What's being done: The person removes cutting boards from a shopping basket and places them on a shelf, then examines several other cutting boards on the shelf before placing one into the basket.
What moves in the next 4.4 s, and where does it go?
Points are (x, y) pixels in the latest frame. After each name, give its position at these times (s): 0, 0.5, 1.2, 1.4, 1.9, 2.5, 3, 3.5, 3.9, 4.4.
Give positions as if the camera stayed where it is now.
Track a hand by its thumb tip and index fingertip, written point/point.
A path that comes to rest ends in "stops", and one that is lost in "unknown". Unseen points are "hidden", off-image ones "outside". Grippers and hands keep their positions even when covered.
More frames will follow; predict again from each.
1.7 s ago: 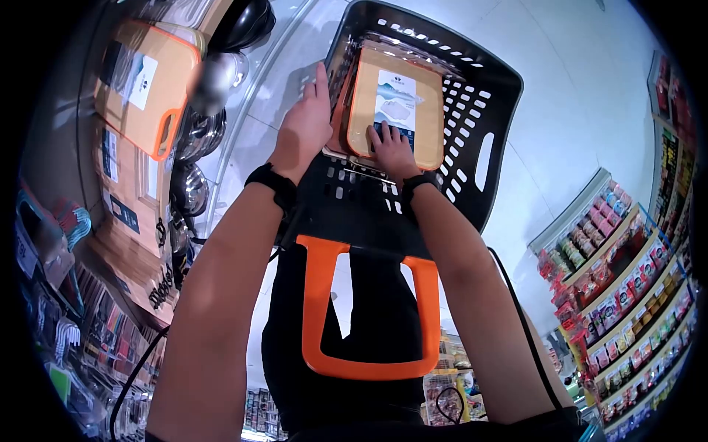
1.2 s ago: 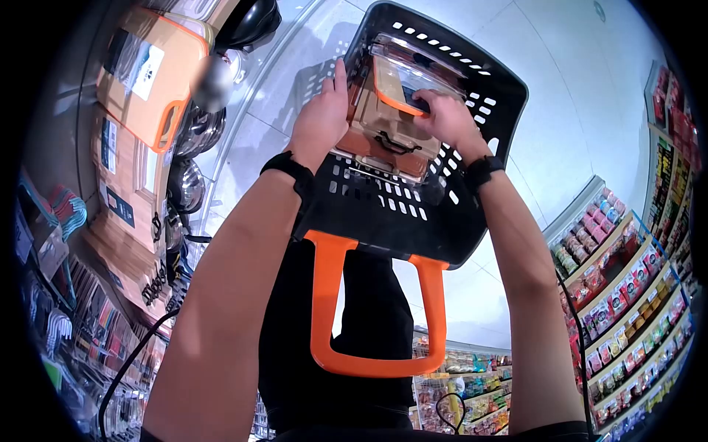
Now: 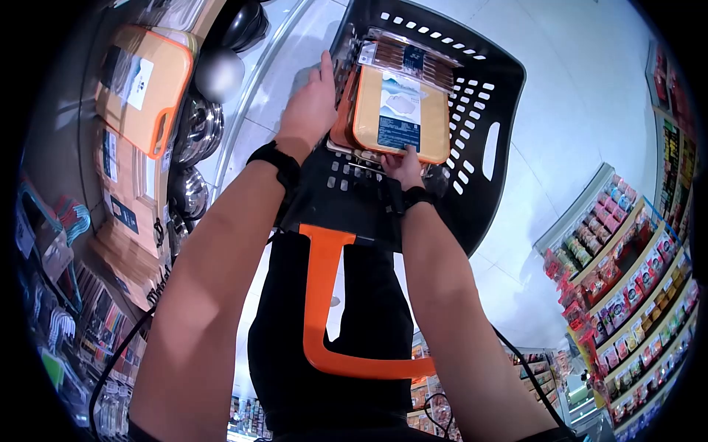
orange-rimmed cutting board: (402, 113) (409, 99) (434, 89) (447, 78) (453, 69) (453, 74) (446, 88) (456, 75) (428, 91) (414, 107)
bamboo cutting board with blue label and black handle: (391, 121) (391, 121) (391, 121) (391, 121) (395, 112) (396, 115) (398, 117) (415, 115) (444, 150) (486, 217)
left hand: (327, 100)/(322, 56) (335, 95)/(333, 52) (379, 83)/(395, 73) (391, 65)/(407, 56) (403, 49)/(408, 40) (405, 54)/(413, 45) (400, 77)/(409, 68) (413, 61)/(415, 56) (381, 90)/(387, 86) (367, 121)/(374, 117)
right hand: (408, 145)/(399, 147) (422, 127)/(416, 118) (422, 134)/(420, 118) (424, 134)/(427, 131) (415, 130)/(438, 121) (413, 134)/(437, 120) (398, 143)/(399, 134) (397, 138)/(401, 143) (449, 185)/(453, 190) (495, 277)/(508, 267)

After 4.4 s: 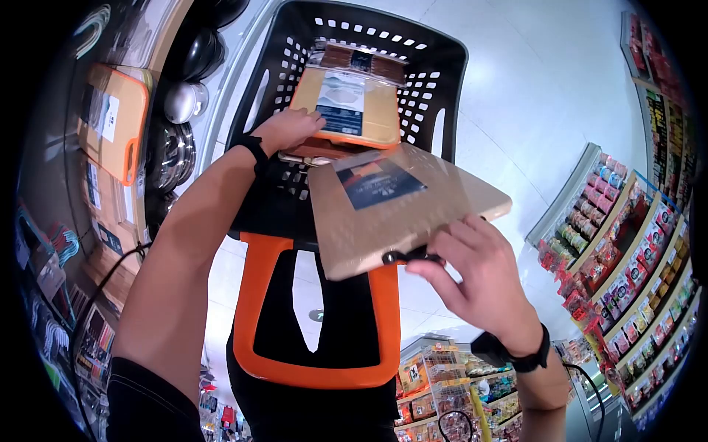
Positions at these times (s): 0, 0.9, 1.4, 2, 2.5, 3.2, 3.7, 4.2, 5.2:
orange-rimmed cutting board: (350, 107) (337, 94) stops
bamboo cutting board with blue label and black handle: (396, 201) (449, 352) outside hidden hidden hidden hidden hidden hidden
left hand: (305, 129)/(312, 123) (287, 134)/(324, 175) unknown

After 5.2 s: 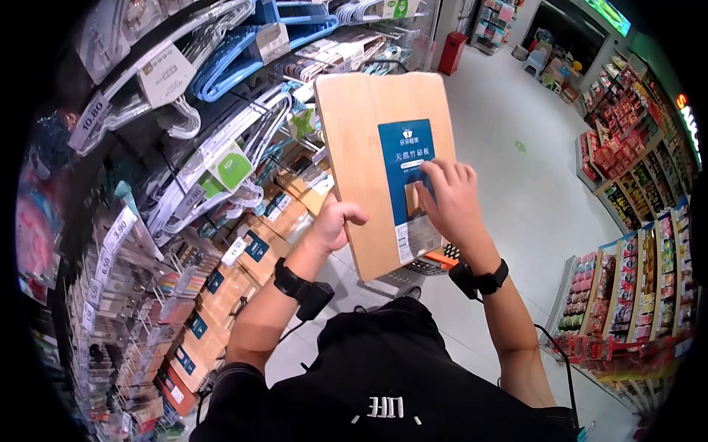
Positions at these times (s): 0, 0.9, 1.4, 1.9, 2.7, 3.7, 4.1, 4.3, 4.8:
bamboo cutting board with blue label and black handle: (389, 171) (432, 174) (499, 171) (525, 168) (577, 193) (476, 223) (448, 254) (430, 277) (346, 385)
left hand: (363, 212)/(375, 178) (366, 141)/(375, 133) (460, 154)/(453, 129) (492, 155)/(473, 119) (570, 191)/(542, 128) (459, 225)/(448, 220) (432, 264)/(422, 258) (410, 290)/(402, 282) (327, 403)/(325, 391)
right hand: (422, 187)/(427, 169) (495, 197)/(507, 169) (549, 189)/(550, 167) (567, 176)/(565, 153) (601, 187)/(604, 157) (509, 235)/(517, 203) (476, 269)/(472, 252) (465, 280)/(458, 263) (396, 356)/(381, 355)

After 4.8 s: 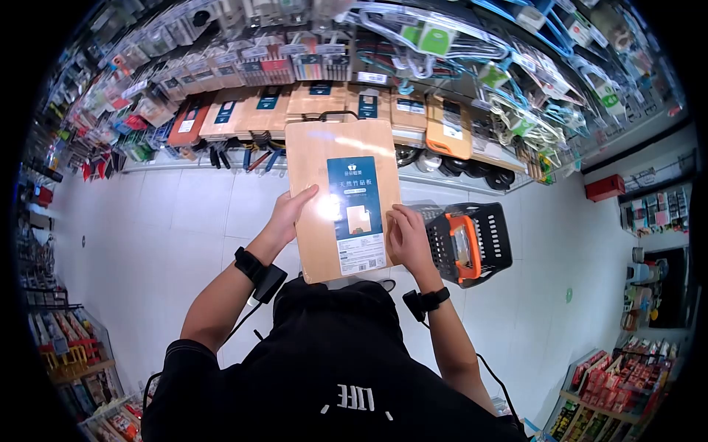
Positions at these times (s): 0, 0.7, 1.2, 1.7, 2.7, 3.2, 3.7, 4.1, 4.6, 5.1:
bamboo cutting board with blue label and black handle: (343, 199) (216, 198) (211, 142) (240, 111) (262, 172) (302, 206) (303, 212) (304, 214) (303, 211) (303, 198)
left hand: (316, 190)/(322, 188) (194, 204)/(204, 201) (185, 149)/(191, 148) (217, 107)/(223, 110) (257, 149)/(260, 155) (294, 194)/(294, 198) (295, 198)/(296, 204) (297, 200)/(296, 207) (299, 196)/(295, 202) (297, 183)/(295, 188)
right hand: (395, 230)/(392, 212) (254, 194)/(243, 181) (241, 138)/(235, 123) (269, 109)/(271, 94) (287, 192)/(295, 197) (323, 219)/(319, 220) (323, 223)/(319, 225) (321, 224)/(319, 226) (322, 224)/(329, 230) (332, 182)/(328, 193)

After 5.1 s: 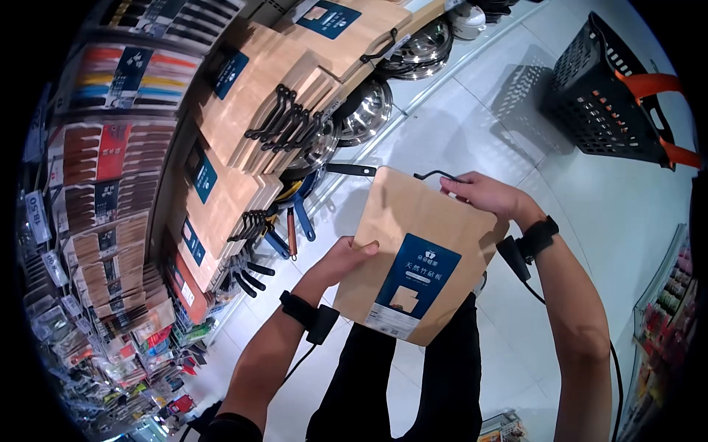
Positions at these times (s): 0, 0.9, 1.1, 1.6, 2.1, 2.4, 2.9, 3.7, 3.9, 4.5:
bamboo cutting board with blue label and black handle: (418, 260) (446, 249) (449, 252) (436, 268) (342, 201) (316, 166) (337, 174) (339, 175) (303, 154) (235, 120)
bamboo cutting board with blue label and black handle: (243, 86) (243, 86) (243, 86) (243, 86) (243, 86) (243, 86) (237, 82) (246, 116) (224, 111) hidden
left hand: (378, 245)/(380, 247) (347, 252)/(343, 250) (363, 251)/(368, 257) (354, 246)/(365, 252) (237, 131)/(240, 146) (217, 122)/(214, 116) (223, 135)/(214, 131) (230, 192)/(229, 177) (225, 198)/(241, 184) (272, 215)/(229, 189)
right hand: (440, 180)/(448, 204) (509, 208)/(500, 227) (524, 223)/(508, 237) (519, 264)/(502, 264) (432, 267)/(432, 250) (396, 242)/(389, 207) (433, 264)/(435, 246) (431, 271)/(429, 254) (376, 228)/(373, 205) (315, 112)/(339, 75)

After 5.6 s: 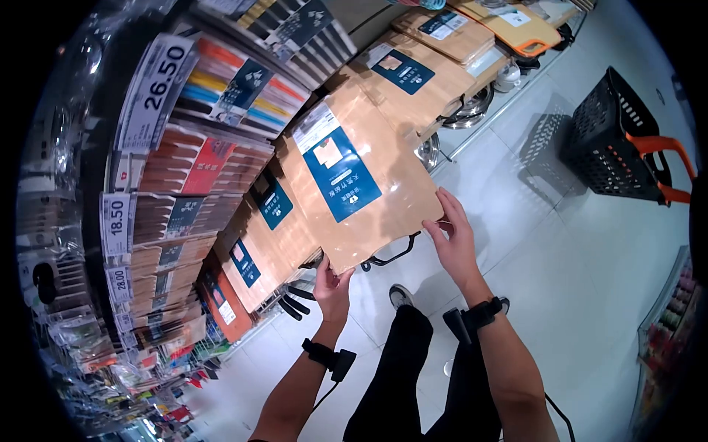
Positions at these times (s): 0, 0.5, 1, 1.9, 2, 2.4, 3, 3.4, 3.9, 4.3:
bamboo cutting board with blue label and black handle: (356, 179) (354, 174) (362, 163) (354, 124) (354, 125) (351, 131) (351, 140) (399, 138) (461, 87) (460, 76)
bamboo cutting board with blue label and black handle: hidden hidden hidden hidden hidden hidden hidden (319, 169) (351, 157) (352, 174)
left hand: (352, 270)/(328, 252) (318, 248)/(313, 233) (327, 240)/(315, 236) (356, 190)/(314, 168) (355, 193)/(310, 169) (367, 202)/(320, 179) (346, 220)/(318, 192) (333, 199)/(339, 202) (343, 240)/(348, 235) (345, 245)/(354, 243)
right hand: (426, 223)/(437, 192) (416, 236)/(430, 214) (426, 202)/(435, 173) (403, 134)/(409, 110) (405, 133)/(410, 110) (413, 140)/(415, 118) (406, 133)/(412, 122) (476, 150)/(469, 148) (529, 108)/(517, 108) (519, 86)/(508, 87)

